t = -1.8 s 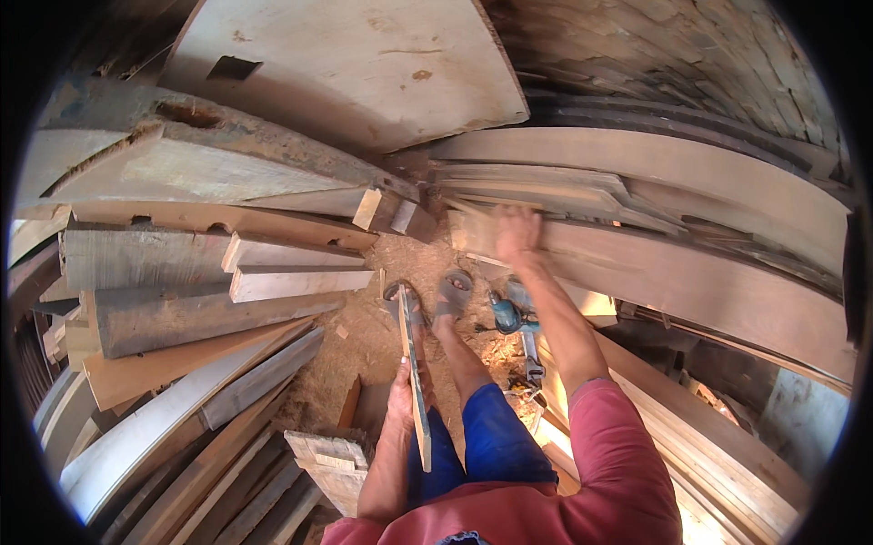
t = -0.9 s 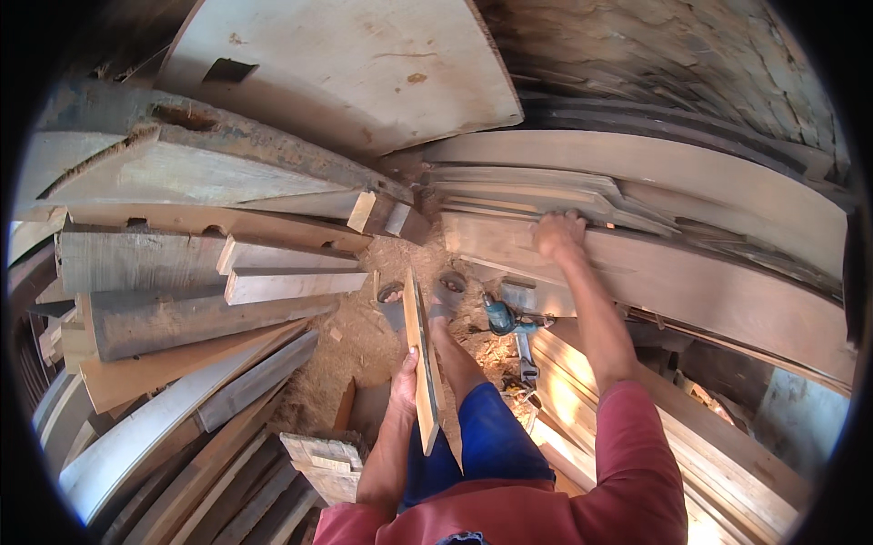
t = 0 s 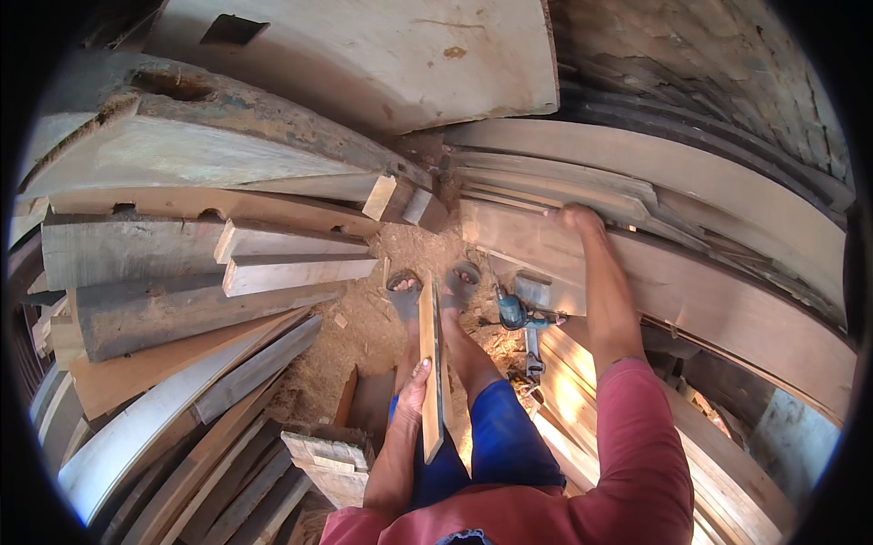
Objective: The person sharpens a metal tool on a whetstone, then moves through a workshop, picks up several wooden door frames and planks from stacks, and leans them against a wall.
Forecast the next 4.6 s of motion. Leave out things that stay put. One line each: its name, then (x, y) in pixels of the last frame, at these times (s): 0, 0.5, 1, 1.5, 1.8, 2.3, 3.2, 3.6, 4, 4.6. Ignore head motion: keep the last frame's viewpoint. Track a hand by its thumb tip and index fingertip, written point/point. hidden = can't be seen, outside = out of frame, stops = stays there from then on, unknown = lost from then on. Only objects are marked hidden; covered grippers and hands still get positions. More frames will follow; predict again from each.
bunch of mitred wooden slats, tan and grey: (431, 368) (434, 365) (439, 362) (437, 362) (434, 363) (428, 365) (456, 344) (456, 342) (439, 345) (436, 339)
single tan mitred wooden slat: (521, 206) (521, 206) (521, 206) (521, 209) (517, 205) (518, 216) (530, 246) (540, 255) (517, 301) (482, 314)
left hand: (425, 361)/(435, 361) (430, 357)/(435, 358) (436, 355)/(443, 351) (434, 354)/(442, 350) (429, 355)/(435, 346) (424, 361)/(432, 357) (457, 361)/(453, 337) (455, 361)/(452, 334) (425, 340)/(468, 336) (417, 328)/(467, 326)
right hand: (547, 210)/(564, 206) (553, 220)/(570, 206) (548, 216)/(569, 209) (545, 216)/(549, 204) (533, 217)/(535, 211) (569, 261)/(567, 259) (569, 318)/(550, 316) (571, 326)/(554, 324) (537, 364)/(533, 352) (518, 380)/(500, 371)

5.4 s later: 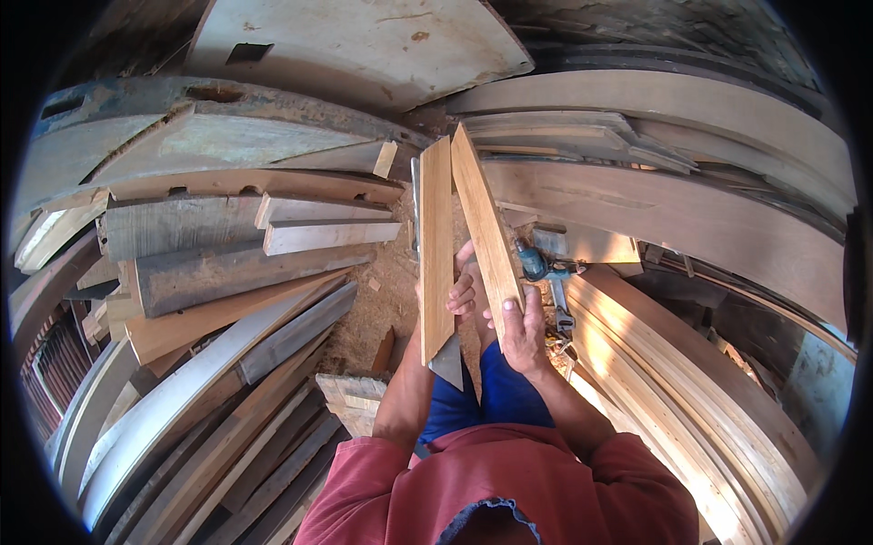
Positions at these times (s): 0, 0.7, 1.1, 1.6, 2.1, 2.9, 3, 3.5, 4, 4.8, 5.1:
bunch of mitred wooden slats, tan and grey: (436, 256) (440, 273) (438, 274) (440, 275) (441, 280) stops
single tan mitred wooden slat: (488, 229) (534, 152) (527, 147) (527, 147) (512, 151) stops
left hand: (428, 267)/(471, 242) (440, 272)/(449, 273) (436, 272)/(445, 271) (436, 276)/(446, 276) (439, 279)/(448, 279) stops
right hand: (512, 299)/(505, 291) (564, 157)/(566, 150) (578, 160)/(578, 151) (553, 154)/(555, 153) (532, 160)/(537, 160) (541, 161)/(546, 151) (532, 164)/(533, 155) (541, 164)/(551, 162) (542, 164)/(547, 156) stops

